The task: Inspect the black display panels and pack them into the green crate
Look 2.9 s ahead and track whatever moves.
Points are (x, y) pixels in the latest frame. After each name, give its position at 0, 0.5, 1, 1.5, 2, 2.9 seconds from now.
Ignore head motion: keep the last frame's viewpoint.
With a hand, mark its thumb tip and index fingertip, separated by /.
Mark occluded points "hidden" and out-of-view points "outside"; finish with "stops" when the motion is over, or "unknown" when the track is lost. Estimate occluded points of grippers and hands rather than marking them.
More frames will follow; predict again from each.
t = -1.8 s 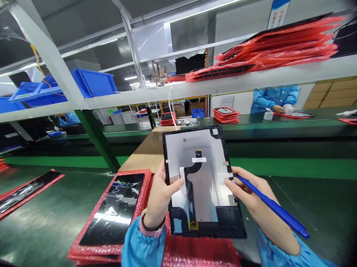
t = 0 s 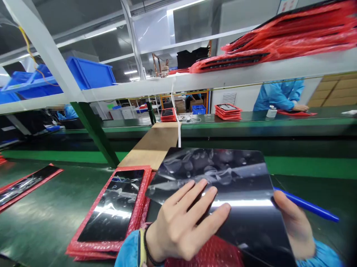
blue marker pen: hidden (297, 227) (281, 227) (265, 227) (301, 227) (239, 218)
black display panel: (223, 197) (217, 190) (221, 175) (192, 162) (173, 180) (192, 199)
left hand: (207, 221)/(232, 210) (210, 238)/(230, 239) (164, 163)/(165, 162) (142, 159)/(145, 157) (135, 154)/(135, 156) (160, 171)/(159, 166)

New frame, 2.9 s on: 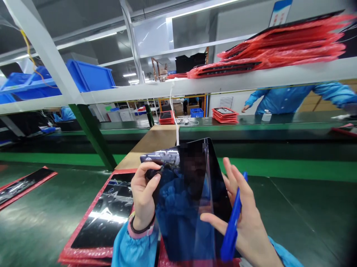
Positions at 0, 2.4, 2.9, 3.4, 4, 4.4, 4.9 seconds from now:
blue marker pen: (234, 218) (251, 182) (252, 181) (253, 180) (264, 184) (236, 182) (240, 191)
black display panel: (190, 200) (187, 213) (176, 215) (192, 214) (195, 218) (194, 237) (193, 250)
left hand: (158, 173)/(157, 168) (165, 217)/(160, 172) (164, 181)/(166, 157) (166, 178)/(168, 154) (195, 204)/(187, 166) unknown
right hand: (205, 209)/(228, 168) (230, 178)/(241, 174) unknown

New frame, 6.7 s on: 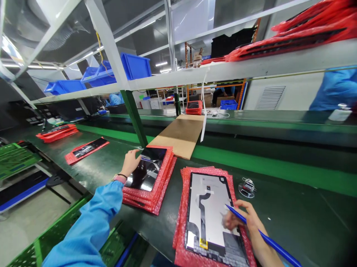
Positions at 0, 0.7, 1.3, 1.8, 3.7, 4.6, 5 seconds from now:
blue marker pen: (262, 236) (255, 232) (261, 225) (284, 219) (344, 227) (305, 218) (335, 239)
black display panel: (213, 217) (213, 217) (214, 214) (214, 211) (247, 166) (216, 157) (210, 162)
left hand: (144, 153)/(143, 150) (190, 197)/(190, 190) (206, 195)/(198, 184) (204, 201)/(201, 178) (191, 146)/(194, 145) (171, 140)/(172, 142) (171, 140)/(173, 143)
right hand: (245, 210)/(232, 204) (226, 223)/(241, 236) (238, 206)/(240, 222) (265, 198)/(253, 191) (301, 191)/(260, 169) (251, 182)/(244, 172) (270, 192)/(258, 189)

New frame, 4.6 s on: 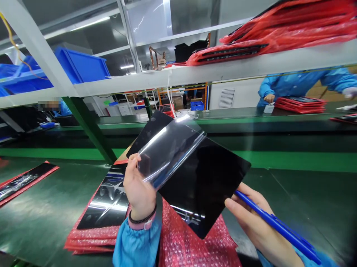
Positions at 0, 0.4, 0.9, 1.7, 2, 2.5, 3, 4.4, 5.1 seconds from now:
blue marker pen: (277, 226) (296, 229) (286, 218) (244, 221) (261, 226) hidden hidden hidden hidden
black display panel: (189, 171) (184, 175) (191, 186) (197, 197) (203, 190) (222, 203) (232, 199) (221, 206) (208, 220)
left hand: (135, 158)/(138, 159) (137, 157)/(140, 160) (145, 161)/(151, 166) (162, 173)/(169, 179) (166, 179)/(174, 183) (185, 196)/(199, 204) (204, 222)/(175, 184) (176, 166)/(180, 148) unknown
right hand: (225, 194)/(218, 181) (241, 193)/(232, 191) (234, 193)/(223, 192) (215, 218)/(244, 188) (224, 214)/(246, 197) unknown

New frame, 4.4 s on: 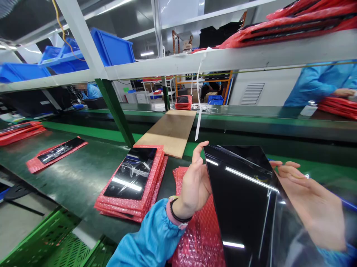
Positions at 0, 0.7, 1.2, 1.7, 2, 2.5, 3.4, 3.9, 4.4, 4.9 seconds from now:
blue marker pen: hidden hidden (309, 197) (258, 182) (269, 196) (236, 237) (261, 226) (262, 244) (250, 236) (259, 229)
black display panel: (251, 206) (229, 216) (218, 221) (206, 227) (207, 225) (205, 223) (132, 176) (134, 179) stops
red bubble wrap sleeve: (201, 226) (201, 226) (201, 226) (201, 226) (201, 226) (214, 232) (134, 180) stops

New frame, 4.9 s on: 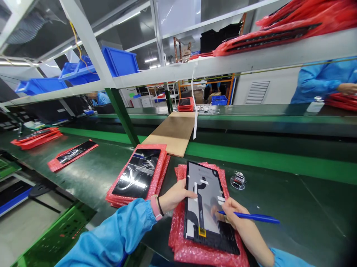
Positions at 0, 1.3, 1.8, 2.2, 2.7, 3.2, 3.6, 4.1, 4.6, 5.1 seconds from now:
blue marker pen: (249, 217) hidden (351, 225) (318, 206) (286, 207) (321, 221) (331, 226) (290, 217) (265, 204) (309, 216)
black display panel: (208, 206) (226, 184) (263, 176) (232, 158) (209, 147) (203, 163) (204, 170) (214, 183) (214, 181) (222, 184)
left hand: (199, 198)/(199, 186) (221, 205)/(235, 192) (201, 158)/(203, 160) (178, 144)/(181, 143) (162, 144)/(166, 143) (161, 142)/(163, 144) (166, 141)/(166, 144) (178, 148)/(187, 154) (186, 156)/(193, 160) (194, 169)/(202, 174)

